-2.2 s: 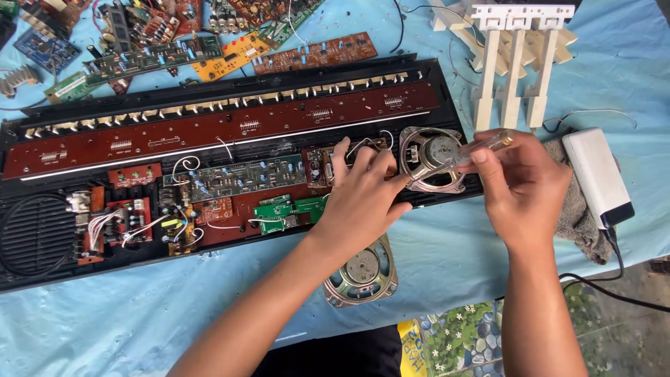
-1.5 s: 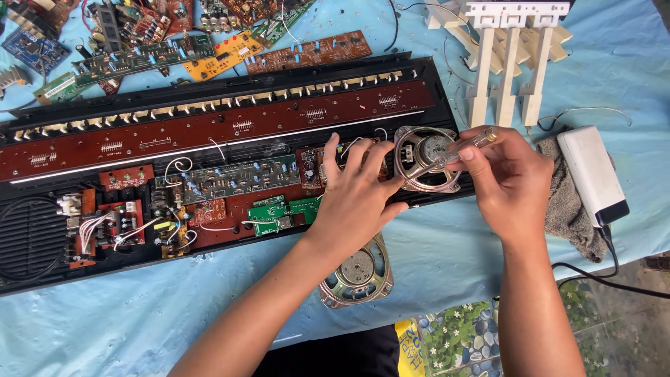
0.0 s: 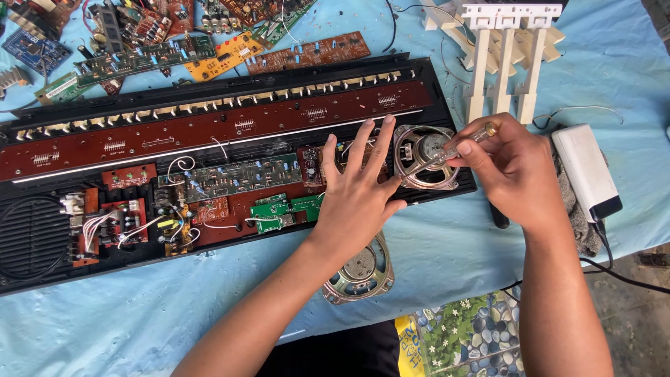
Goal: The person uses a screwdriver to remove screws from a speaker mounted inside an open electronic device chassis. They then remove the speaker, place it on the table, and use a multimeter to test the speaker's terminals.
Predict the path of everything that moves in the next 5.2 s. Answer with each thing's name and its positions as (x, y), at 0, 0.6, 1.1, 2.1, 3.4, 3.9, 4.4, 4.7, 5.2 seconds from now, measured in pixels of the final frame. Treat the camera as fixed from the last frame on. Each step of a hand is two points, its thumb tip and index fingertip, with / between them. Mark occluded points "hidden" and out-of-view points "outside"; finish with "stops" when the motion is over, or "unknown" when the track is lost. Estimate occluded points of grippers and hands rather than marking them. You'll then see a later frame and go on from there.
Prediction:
clear-handled screwdriver: (448, 154) (449, 150) (440, 156) (421, 169) (419, 171) (415, 171) (408, 175) (412, 174) (407, 172)
right hand: (461, 143)/(463, 139) (463, 133)/(468, 141) (441, 155)/(460, 143) (428, 172)/(443, 156) (433, 170)/(452, 155) (426, 158)/(447, 162) (422, 179)/(432, 166) (416, 165)/(432, 165) (457, 171)/(429, 176)

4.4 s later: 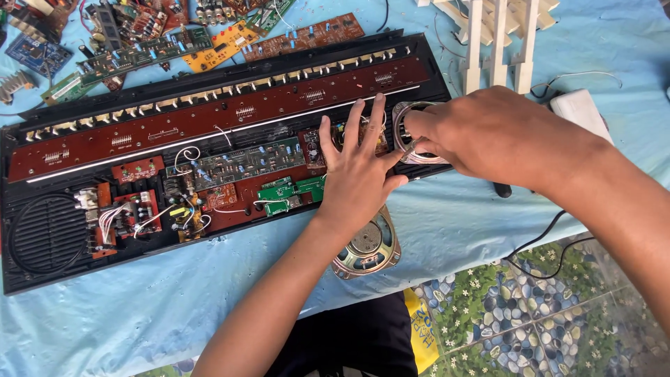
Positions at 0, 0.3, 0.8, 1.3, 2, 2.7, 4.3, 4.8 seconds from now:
clear-handled screwdriver: (412, 146) (416, 144) (410, 143) (409, 143) (411, 143) (412, 145) (422, 217) (400, 218)
metal-framed speaker: (365, 242) (365, 242) (365, 242) (365, 242) (365, 242) (365, 242) (371, 243) (324, 277)
left hand: (405, 182)/(407, 153) (406, 181)/(404, 157) (404, 182)/(401, 158) (403, 182)/(402, 153) (405, 181)/(401, 158) (405, 181)/(401, 157) (387, 262)/(361, 222) (317, 325)/(304, 262)
right hand: (426, 148)/(435, 134) (419, 134)/(436, 133) (460, 138)/(433, 145) (455, 141)/(413, 146) (423, 147)/(429, 131) (423, 153)/(431, 145) (433, 226)/(433, 214) unknown

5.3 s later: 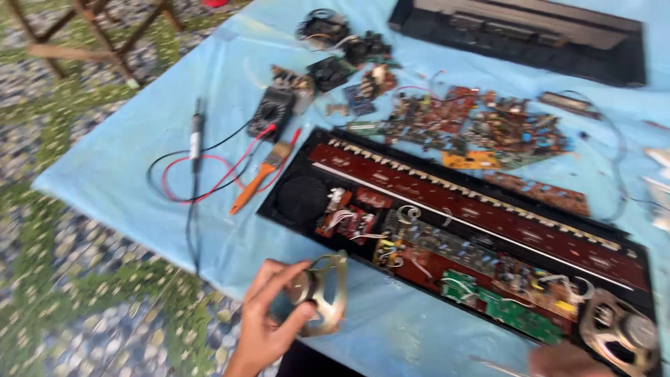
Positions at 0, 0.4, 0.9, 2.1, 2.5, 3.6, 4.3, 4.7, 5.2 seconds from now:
clear-handled screwdriver: (589, 367) (595, 343) outside (461, 229) (471, 233) (461, 279) (449, 272) (455, 263) (455, 259)
metal-framed speaker: (314, 293) (339, 292) (345, 308) hidden hidden (268, 153) (293, 172) (303, 196) (302, 191)
left hand: (316, 304)/(308, 262) (331, 282)/(329, 267) (360, 324)/(344, 266) unknown

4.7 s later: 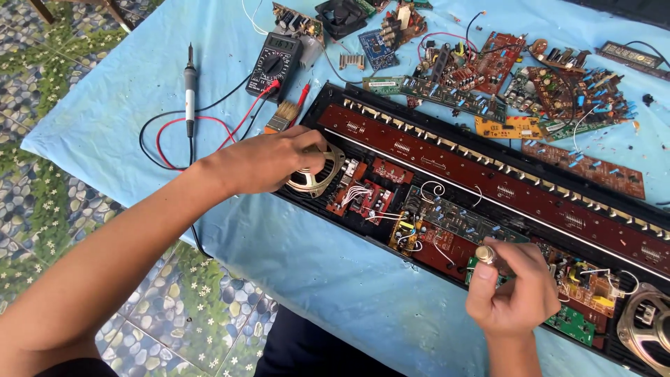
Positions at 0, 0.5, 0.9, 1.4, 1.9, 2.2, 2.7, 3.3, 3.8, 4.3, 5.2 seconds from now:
clear-handled screwdriver: (489, 258) (488, 251) (487, 249) (486, 247) (499, 252) (503, 257) (503, 260) (496, 263) (502, 265) (498, 263) (472, 244)
left hand: (281, 165)/(315, 169) (313, 170)/(313, 148) (297, 170)/(322, 147) (298, 172)/(322, 142) (305, 168)/(318, 141) (305, 170)/(317, 141) (310, 171)/(319, 140) (336, 214)/(359, 139) (336, 213)/(357, 135) (331, 204)/(348, 125) (333, 193)/(348, 125)
right hand: (489, 265)/(498, 244) (486, 257)/(496, 239) (485, 255)/(495, 238) (484, 254)/(495, 237) (498, 254)/(507, 240) (487, 256)/(499, 243) (488, 255)/(500, 245) (484, 259)/(495, 249) (485, 259)/(495, 253) (484, 256)/(494, 251) (471, 248)/(483, 234)

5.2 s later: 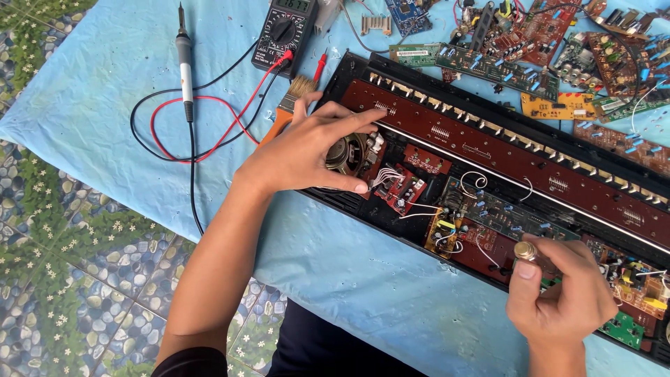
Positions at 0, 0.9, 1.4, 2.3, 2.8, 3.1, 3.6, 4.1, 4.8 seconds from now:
clear-handled screwdriver: (529, 254) (505, 246) (422, 194) (422, 184) (424, 185) (442, 164) (435, 164) (445, 164) (450, 165)
metal-framed speaker: (345, 153) (345, 166) (341, 161) (339, 159) (338, 155) (330, 146) (331, 150) (334, 153) (326, 149)
left hand: (366, 195)/(384, 112) (363, 214)/(388, 129) (360, 215)/(390, 131) (363, 215)/(389, 131) (368, 211)/(393, 135) (353, 168)/(365, 106) (343, 165)/(342, 130) (343, 169)/(345, 133) (313, 107)/(322, 93)
right hand: (530, 260)/(541, 242) (493, 246)/(508, 228) (405, 206)/(417, 191) (409, 199)/(421, 184) (409, 202)/(423, 194) (412, 172)/(426, 160) (409, 167)/(421, 158) (420, 165)/(431, 153) (423, 166)/(433, 154)

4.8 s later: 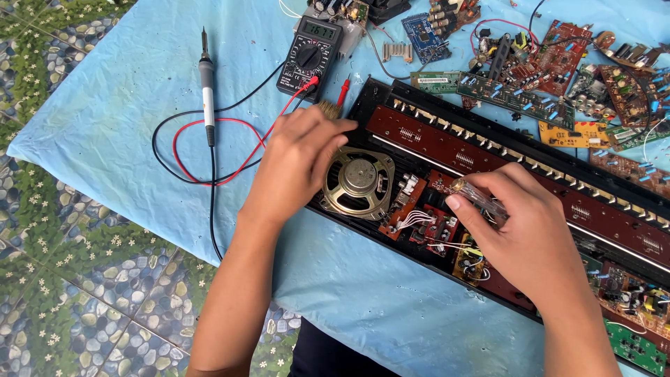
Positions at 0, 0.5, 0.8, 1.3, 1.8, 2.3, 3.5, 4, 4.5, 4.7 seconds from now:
clear-handled screwdriver: (482, 200) (481, 200) (478, 207) (482, 210) (476, 207) (477, 209) (431, 214) (415, 210) (404, 204) (404, 202)
left hand: (347, 141)/(355, 127) (371, 206)/(366, 149) (370, 202)/(368, 156) stops
right hand: (454, 200)/(462, 187) (455, 200)/(463, 186) (452, 205)/(459, 193) (455, 208)/(461, 194) (458, 209)/(460, 189) (456, 212)/(457, 195) (409, 239)/(425, 207) (388, 237)/(410, 178) (379, 234)/(408, 161) (379, 233)/(407, 161)

